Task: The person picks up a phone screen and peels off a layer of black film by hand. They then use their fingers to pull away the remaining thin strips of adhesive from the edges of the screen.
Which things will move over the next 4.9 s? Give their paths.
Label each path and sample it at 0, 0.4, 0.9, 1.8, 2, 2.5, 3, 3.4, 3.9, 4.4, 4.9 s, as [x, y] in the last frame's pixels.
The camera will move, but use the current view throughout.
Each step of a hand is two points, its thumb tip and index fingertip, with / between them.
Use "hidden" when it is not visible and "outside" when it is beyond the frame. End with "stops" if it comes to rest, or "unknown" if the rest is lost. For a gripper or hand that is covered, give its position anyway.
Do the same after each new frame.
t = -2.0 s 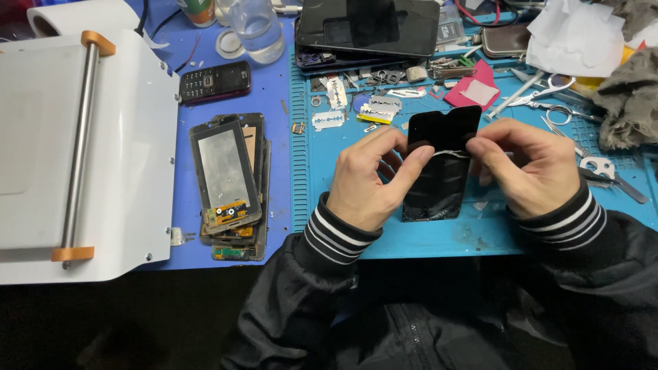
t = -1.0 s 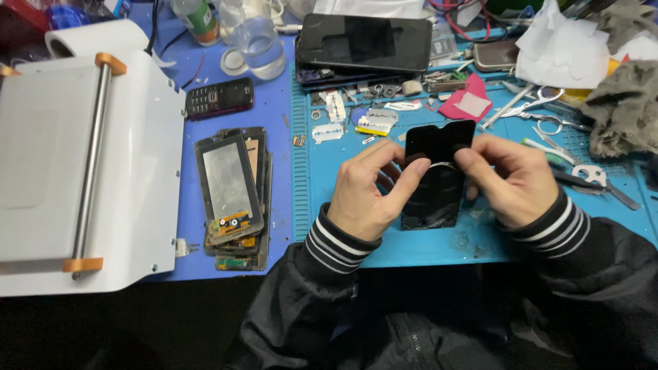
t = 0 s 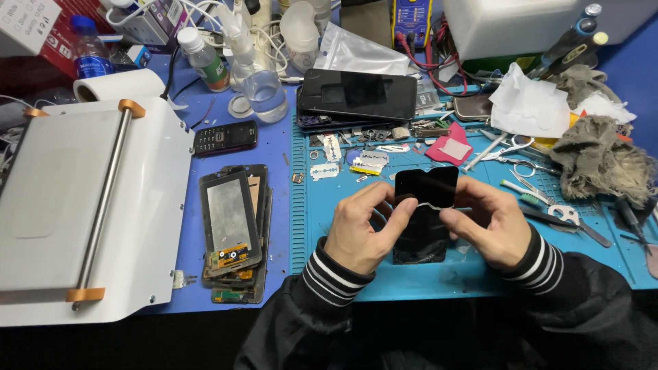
left hand: [412, 202]/[397, 212] [413, 204]/[400, 216] [412, 204]/[394, 218] [413, 207]/[394, 219] [411, 206]/[395, 218] [412, 206]/[396, 218] [414, 208]/[392, 221] [413, 208]/[394, 221] [407, 205]/[387, 221] [401, 201]/[388, 226] [402, 205]/[391, 217]
right hand: [440, 212]/[439, 205] [436, 208]/[436, 205] [447, 209]/[448, 206] [455, 205]/[453, 211] [450, 211]/[452, 212] [440, 209]/[443, 209] [446, 204]/[453, 217] [450, 233]/[446, 202] [427, 213]/[424, 193] [425, 209]/[424, 187] [421, 216]/[418, 188]

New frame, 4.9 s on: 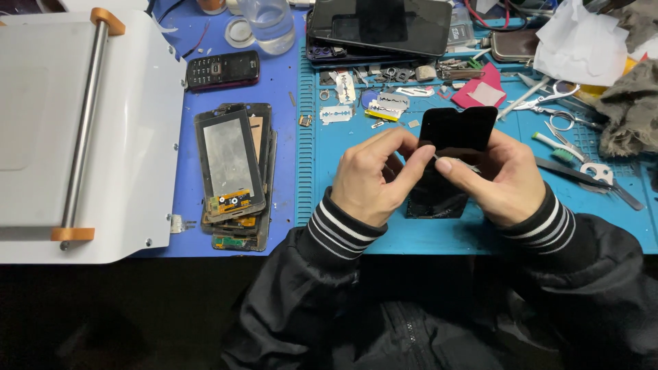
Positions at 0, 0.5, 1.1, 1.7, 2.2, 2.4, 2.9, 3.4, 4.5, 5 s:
black phone screen: [448, 161] [450, 160] [450, 160] [446, 160] [447, 162] [447, 160] [449, 159] [447, 157] [434, 146] [433, 151]
left hand: [426, 148]/[412, 163] [438, 169]/[427, 154] [423, 158]/[432, 150] [418, 154]/[427, 153] [417, 149]/[425, 155] [418, 156]/[427, 155] [420, 149]/[421, 159] [426, 159]/[430, 160] [412, 144]/[409, 127] [410, 140]/[406, 129]
right hand: [442, 165]/[441, 132] [432, 150]/[446, 131] [436, 150]/[449, 123] [425, 168]/[446, 128] [420, 169]/[440, 128] [433, 166]/[445, 120] [428, 168]/[442, 122] [428, 160]/[445, 125] [453, 154]/[453, 135] [454, 155]/[447, 136]

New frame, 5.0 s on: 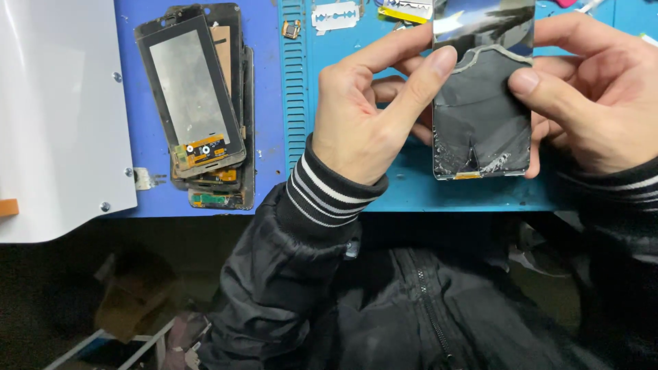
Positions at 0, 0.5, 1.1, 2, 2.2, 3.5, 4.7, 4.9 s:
black phone screen: [482, 74] [483, 74] [483, 70] [508, 59] [499, 64] [508, 80] [502, 87] [500, 86]
left hand: [449, 63]/[442, 36] [448, 63]/[442, 35] [449, 67]/[444, 38] [465, 78]/[468, 60] [463, 90]/[466, 67] [521, 95]/[523, 16] [506, 96]/[499, 71] [506, 97]/[509, 66]
right hand: [514, 77]/[506, 41] [512, 76]/[509, 42] [514, 79]/[517, 39] [529, 51]/[532, 28] [519, 58]/[528, 32] [524, 85]/[526, 86] [533, 93]/[537, 99] [542, 103]/[535, 87]

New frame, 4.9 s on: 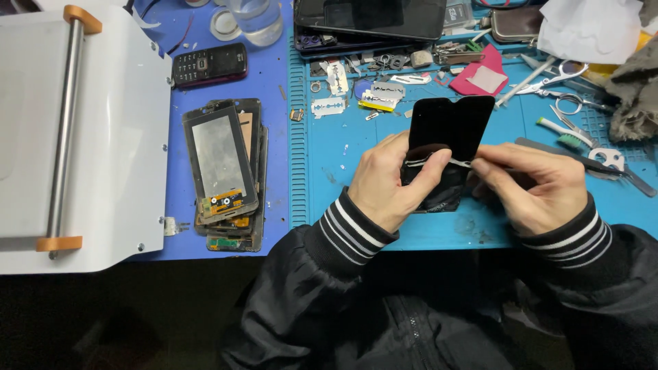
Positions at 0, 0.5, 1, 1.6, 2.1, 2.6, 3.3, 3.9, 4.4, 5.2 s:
left hand: [445, 157]/[446, 139] [443, 156]/[439, 129] [449, 141]/[442, 148] [434, 166]/[439, 136] [426, 157]/[429, 142] [422, 150]/[412, 173] [417, 150]/[393, 174] [415, 150]/[396, 175] [423, 171]/[408, 170] [432, 163]/[403, 174]
right hand: [476, 163]/[469, 153] [474, 169]/[470, 159] [459, 156]/[457, 159] [448, 146]/[449, 146] [440, 171]/[443, 149] [440, 175]/[438, 132] [439, 173]/[435, 139] [439, 170]/[439, 142] [439, 157]/[441, 143] [444, 168]/[444, 154]

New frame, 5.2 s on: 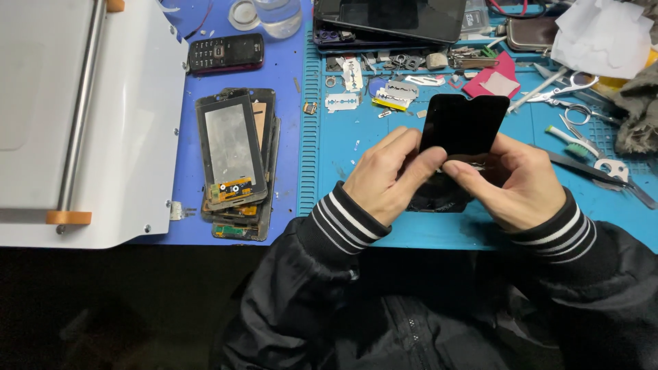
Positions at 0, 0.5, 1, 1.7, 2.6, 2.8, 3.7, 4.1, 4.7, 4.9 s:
left hand: [444, 160]/[413, 170] [442, 170]/[441, 148] [446, 163]/[444, 153] [444, 163]/[439, 157] [443, 164]/[436, 163] [443, 164]/[440, 157] [456, 172]/[448, 169] [456, 168]/[447, 168] [448, 168]/[439, 163] [449, 167]/[439, 162]
right hand: [452, 167]/[453, 154] [471, 153]/[482, 176] [474, 171]/[473, 160] [481, 162]/[479, 165] [482, 161]/[478, 165] [480, 173]/[483, 180] [467, 159]/[467, 170] [465, 172]/[464, 164] [472, 160]/[473, 173] [470, 178]/[462, 169]

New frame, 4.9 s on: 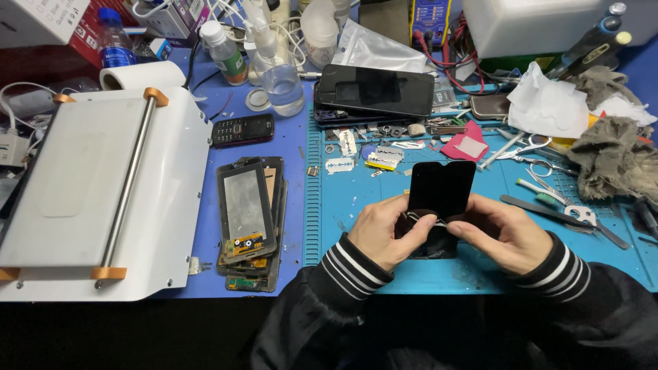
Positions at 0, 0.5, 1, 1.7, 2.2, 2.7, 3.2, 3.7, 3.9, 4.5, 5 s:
left hand: [431, 217]/[424, 214] [429, 216]/[421, 212] [427, 218]/[424, 219] [419, 203]/[407, 223] [410, 224]/[415, 214] [410, 215]/[405, 223] [412, 211]/[408, 221] [406, 202]/[411, 222] [409, 216]/[408, 221] [387, 188]/[408, 209] [408, 222]/[411, 217]
right hand: [454, 227]/[447, 220] [452, 225]/[445, 219] [442, 220]/[443, 216] [435, 226]/[429, 202] [435, 226]/[430, 203] [436, 227]/[428, 200] [436, 226]/[427, 202] [436, 227]/[430, 206] [437, 226]/[429, 203] [438, 225]/[424, 202] [437, 225]/[429, 205]

